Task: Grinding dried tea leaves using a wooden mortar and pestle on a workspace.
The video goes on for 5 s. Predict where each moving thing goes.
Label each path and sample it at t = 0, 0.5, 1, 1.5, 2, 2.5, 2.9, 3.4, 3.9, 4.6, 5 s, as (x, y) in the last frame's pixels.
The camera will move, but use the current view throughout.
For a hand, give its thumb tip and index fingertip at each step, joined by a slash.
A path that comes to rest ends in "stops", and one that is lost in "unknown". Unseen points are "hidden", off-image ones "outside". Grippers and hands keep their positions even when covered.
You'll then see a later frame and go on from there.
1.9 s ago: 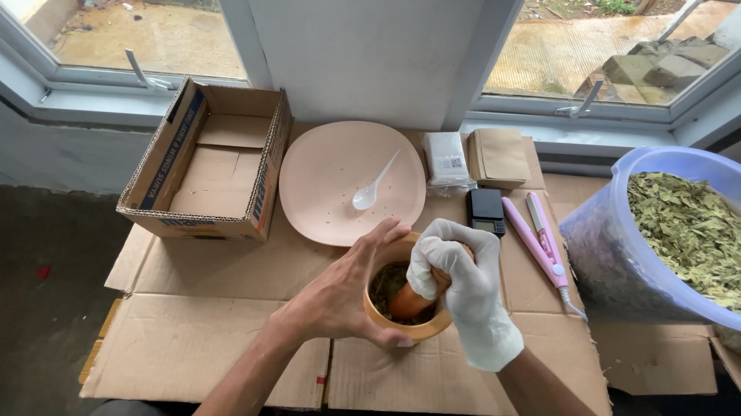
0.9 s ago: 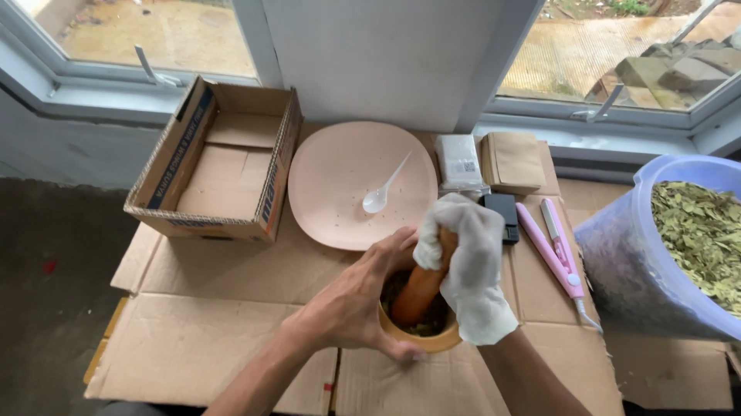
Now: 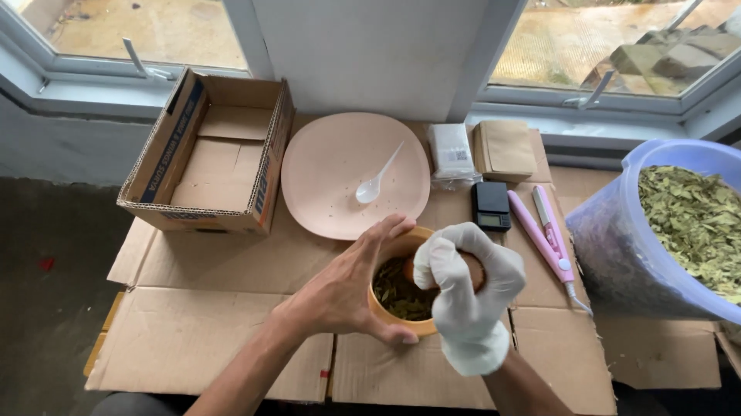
wooden pestle: (442, 272) (411, 261) (421, 280) (431, 260) (436, 258) (418, 271) (441, 276) (430, 304) (424, 264) (412, 265) (424, 261)
right hand: (441, 243)/(430, 272) (403, 203)/(408, 221) (399, 267)/(400, 285) (424, 201)/(431, 225) (434, 226)/(429, 256) (440, 221)/(432, 248) (406, 267)/(422, 260) (398, 294)/(409, 307) (404, 230)/(423, 240) (374, 249)/(382, 259) (410, 237)/(420, 236)

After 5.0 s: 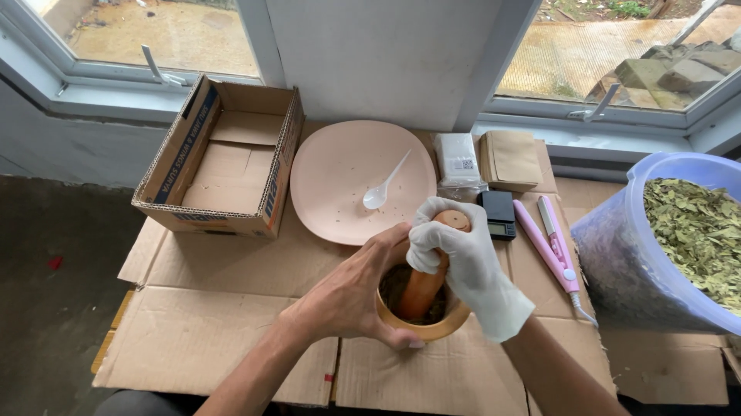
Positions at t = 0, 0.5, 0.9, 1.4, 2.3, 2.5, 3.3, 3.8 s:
wooden pestle: (432, 266) (379, 273) (444, 269) (409, 266) (453, 285) (456, 268) (412, 245) (442, 257)
left hand: (416, 346)/(409, 225) (415, 344)/(400, 289) (417, 349)/(409, 225) (422, 345)/(420, 262) (418, 348)/(402, 217) (419, 343)/(386, 220) (422, 346)/(403, 237) (421, 351)/(402, 228)
right hand: (419, 242)/(428, 241) (344, 275)/(356, 274) (427, 243)/(440, 249) (374, 252)/(385, 263) (433, 270)/(434, 281) (443, 248)/(442, 260) (376, 234)/(381, 247) (485, 210)/(490, 230)

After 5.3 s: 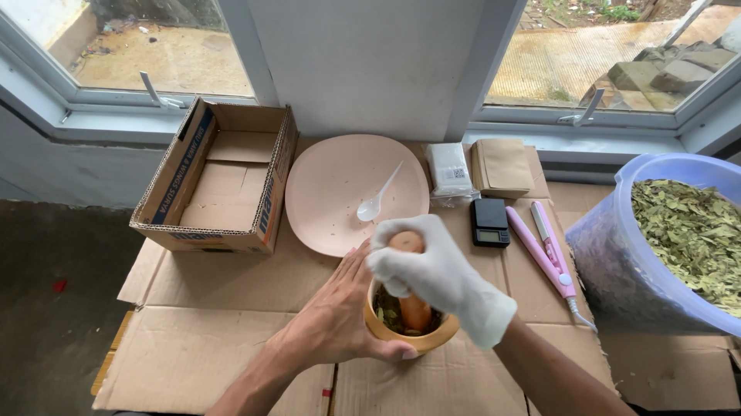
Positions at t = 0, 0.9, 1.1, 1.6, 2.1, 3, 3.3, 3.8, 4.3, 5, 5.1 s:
wooden pestle: (411, 281) (424, 264) (427, 288) (426, 267) (434, 282) (413, 284) (408, 286) (431, 288) (418, 320) (433, 283) (436, 289)
right hand: (374, 263)/(383, 272) (412, 256)/(418, 257) (398, 272)/(405, 282) (425, 218)/(440, 227) (457, 220)/(476, 233) (386, 248)/(401, 256) (378, 265)/(383, 275) (413, 280)/(422, 281) (374, 328)/(395, 336) (431, 224)/(452, 248) (456, 235)/(476, 251)

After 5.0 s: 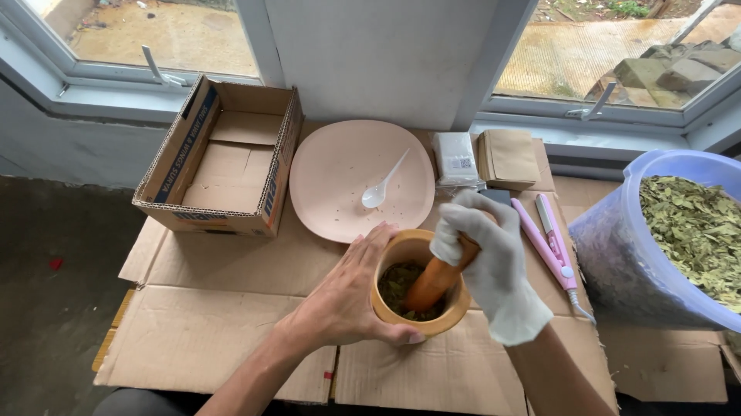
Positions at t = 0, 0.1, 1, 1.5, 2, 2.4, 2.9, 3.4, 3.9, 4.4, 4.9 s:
wooden pestle: (443, 269) (444, 276) (372, 260) (416, 262) (460, 269) (435, 269) (445, 259) (448, 277) (424, 262) (429, 273) (422, 250)
left hand: (420, 339)/(398, 230) (419, 340)/(399, 232) (404, 336)/(394, 265) (417, 341)/(401, 230) (418, 339)/(398, 230) (419, 342)/(398, 231) (418, 339)/(399, 229) (418, 339)/(398, 229) (420, 340)/(390, 229) (420, 340)/(395, 228) (419, 340)/(398, 230)
right hand: (443, 211)/(463, 236) (467, 223)/(487, 240) (320, 241)/(348, 261) (402, 188)/(419, 213) (504, 241)/(508, 274) (427, 244)/(431, 264) (416, 221)/(434, 251) (429, 240)/(445, 267) (397, 228)/(401, 252) (417, 232)/(434, 256) (411, 214)/(414, 239)

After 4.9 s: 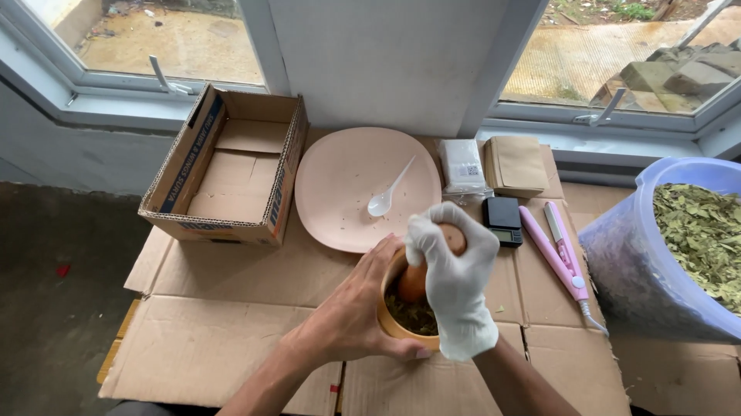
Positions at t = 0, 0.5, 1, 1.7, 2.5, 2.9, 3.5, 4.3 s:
wooden pestle: (431, 262) (428, 289) (405, 268) (454, 277) (466, 267) (440, 284) (411, 272) (389, 269)
left hand: (427, 355)/(406, 240) (429, 354)/(406, 248) (429, 352)/(421, 274) (426, 355)/(403, 240) (428, 355)/(406, 242) (427, 352)/(406, 241) (428, 352)/(415, 265) (426, 353)/(407, 264)
right hand: (419, 226)/(422, 251) (391, 265)/(405, 288) (362, 251)/(372, 269) (440, 251)/(445, 279) (449, 251)/(448, 272) (433, 243)/(446, 261) (378, 275)/(396, 286) (358, 254)/(365, 272)

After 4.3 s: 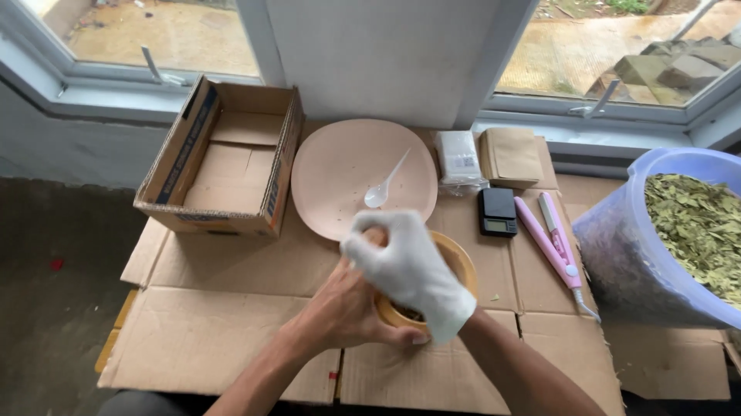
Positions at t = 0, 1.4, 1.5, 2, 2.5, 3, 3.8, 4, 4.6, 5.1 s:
wooden pestle: (386, 254) (448, 297) (448, 300) (411, 274) (431, 258) (445, 271) (411, 264) (415, 273) (408, 273) (443, 262)
left hand: (422, 336)/(403, 251) (424, 344)/(408, 230) (424, 343)/(410, 224) (424, 342)/(411, 237) (429, 339)/(400, 219) (429, 340)/(397, 217) (427, 336)/(418, 256) (431, 337)/(408, 253) (425, 336)/(409, 252) (428, 340)/(397, 217)
right hand: (355, 240)/(363, 258) (406, 312)/(423, 302) (404, 316)/(429, 310) (367, 287)/(397, 286) (466, 190)/(440, 228) (433, 229)/(430, 269) (383, 251)/(396, 276) (398, 252)/(413, 281) (388, 242)/(398, 279) (435, 231)/(434, 260)

